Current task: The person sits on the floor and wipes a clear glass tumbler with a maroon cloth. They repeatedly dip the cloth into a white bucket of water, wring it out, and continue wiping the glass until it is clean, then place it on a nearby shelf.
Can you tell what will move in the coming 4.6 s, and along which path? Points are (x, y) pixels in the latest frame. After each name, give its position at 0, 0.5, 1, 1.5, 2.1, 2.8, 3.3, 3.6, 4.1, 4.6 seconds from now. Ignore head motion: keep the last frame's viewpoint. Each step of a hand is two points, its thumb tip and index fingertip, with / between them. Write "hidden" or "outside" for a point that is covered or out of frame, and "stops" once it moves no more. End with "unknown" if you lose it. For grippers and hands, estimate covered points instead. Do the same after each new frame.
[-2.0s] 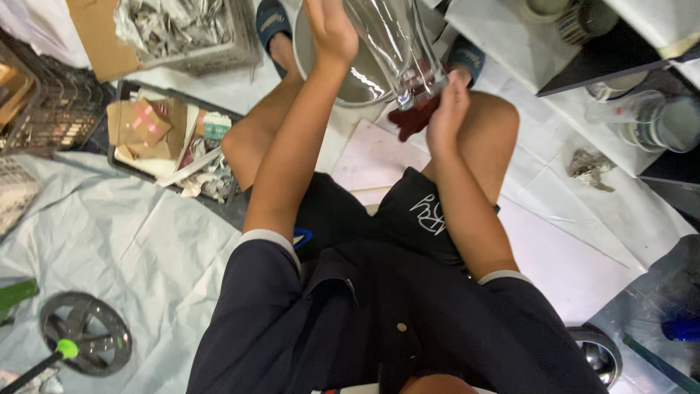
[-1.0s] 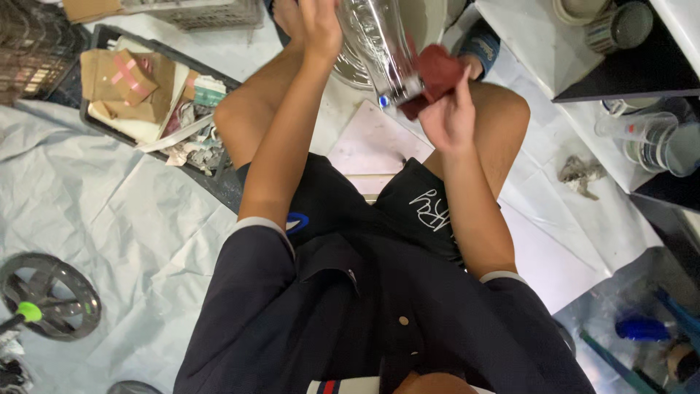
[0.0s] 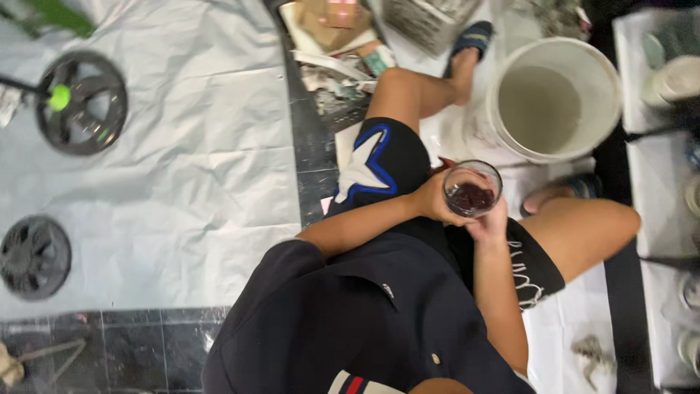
tall clear glass: (471, 189) (444, 140) (470, 151) (488, 177) (482, 191) (491, 158) (482, 171) (487, 159) stops
maroon cloth: (468, 195) (479, 192) (460, 175) (459, 188) (481, 192) (481, 169) (467, 187) (478, 178) (537, 175) (473, 177)
left hand: (472, 222)/(485, 185) (467, 175)/(461, 147) (474, 191)/(486, 169) (468, 205)/(485, 190) (449, 205)/(464, 222) (460, 196)/(467, 163) (466, 207)/(476, 174) (469, 190)/(482, 163) (464, 185)/(468, 159) (468, 185)/(467, 160)
right hand: (491, 181)/(475, 174) (524, 188)/(507, 172) (462, 190)/(479, 172) (456, 194)/(483, 170) (506, 206)/(487, 160) (469, 168)/(511, 152) (476, 192)/(519, 178) (504, 186)/(518, 188) (563, 169)/(571, 174) (489, 173)/(502, 159)

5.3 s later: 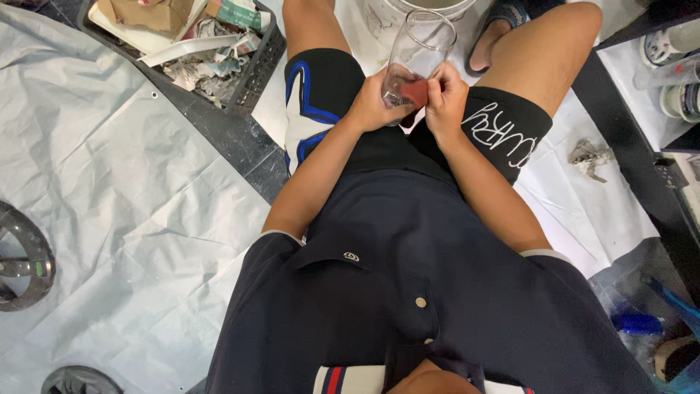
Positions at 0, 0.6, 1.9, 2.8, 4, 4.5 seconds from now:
tall clear glass: (416, 60) (439, 64) (435, 88) (399, 96) (307, 168) (308, 146)
maroon cloth: (413, 94) (465, 74) (434, 106) (417, 102) (350, 169) (349, 146)
left hand: (414, 105)/(410, 76) (421, 115)/(422, 84) (412, 93)/(414, 61) (340, 59)/(369, 57) (197, 216)/(245, 157) (254, 187)/(247, 162)
right hand: (432, 72)/(436, 81) (497, 40)/(485, 44) (431, 126)/(430, 105) (427, 117)/(425, 102) (361, 174)/(344, 157) (364, 148)/(351, 127)

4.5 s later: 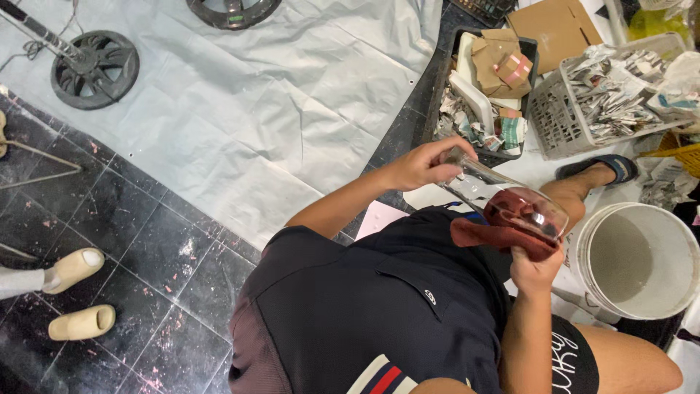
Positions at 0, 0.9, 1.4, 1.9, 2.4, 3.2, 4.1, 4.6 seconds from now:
tall clear glass: (503, 197) (558, 209) (536, 245) (542, 245) (561, 247) (573, 283) (586, 272) (584, 274)
maroon cloth: (507, 228) (548, 225) (506, 241) (524, 241) (529, 246) (565, 277) (550, 253) (542, 267)
left hand: (457, 172)/(470, 160) (497, 253)/(521, 221) (484, 245)/(505, 253) (493, 251)/(508, 252) (511, 267)/(535, 250) (516, 263)/(523, 260) (523, 234)/(505, 270) (533, 231)/(547, 225)
right hand: (514, 239)/(526, 221) (540, 232)/(598, 228) (522, 259)/(529, 243) (529, 253)/(552, 235) (520, 247)/(542, 236) (575, 296)/(578, 270) (543, 259)/(553, 239) (525, 278)/(563, 253)

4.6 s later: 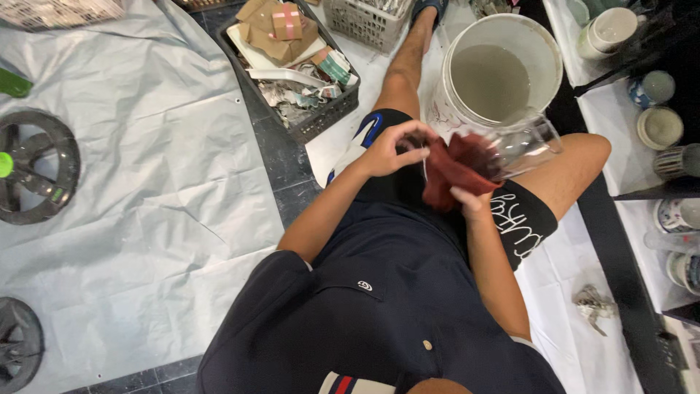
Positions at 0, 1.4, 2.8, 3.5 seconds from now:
tall clear glass: (487, 151) (429, 183) (379, 187) (395, 172)
maroon cloth: (457, 171) (460, 182) (431, 184) (445, 175)
left hand: (426, 154)/(434, 137) (426, 220)/(448, 150) (358, 216)/(327, 159) (379, 183)/(356, 164)
right hand: (453, 191)/(462, 146) (452, 147)/(436, 157) (435, 159)/(417, 155) (452, 189)/(459, 166)

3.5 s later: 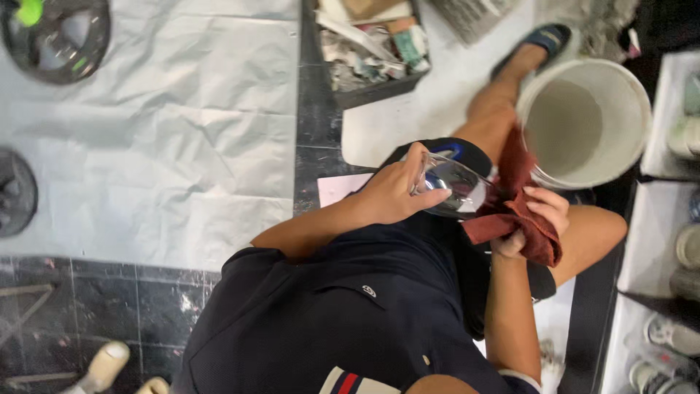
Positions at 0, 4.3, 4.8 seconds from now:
maroon cloth: (516, 210) (674, 209) (617, 192)
right hand: (519, 229)/(535, 205) (692, 198)/outside (626, 169)/(659, 142)

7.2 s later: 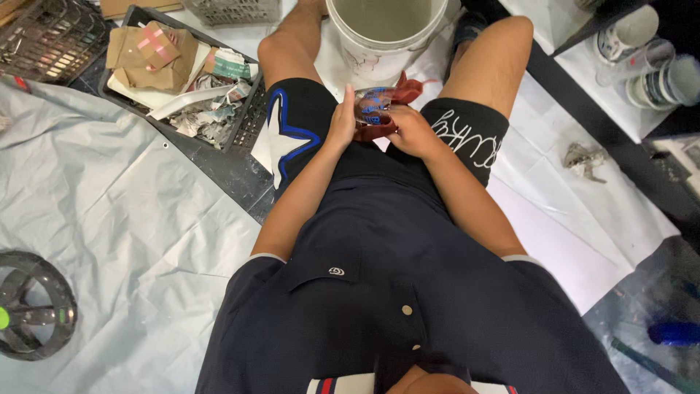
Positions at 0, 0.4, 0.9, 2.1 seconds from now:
maroon cloth: (387, 114) (400, 104) (385, 115) (397, 179)
glass tumbler with blue print: (374, 106) (385, 95) (379, 101) (388, 138)
left hand: (348, 86)/(376, 97) (377, 108)/(378, 85) (352, 81)/(393, 99) (366, 176)/(382, 122)
right hand: (385, 133)/(371, 113) (395, 114)/(388, 106) (386, 120)/(389, 110) (384, 179)/(377, 135)

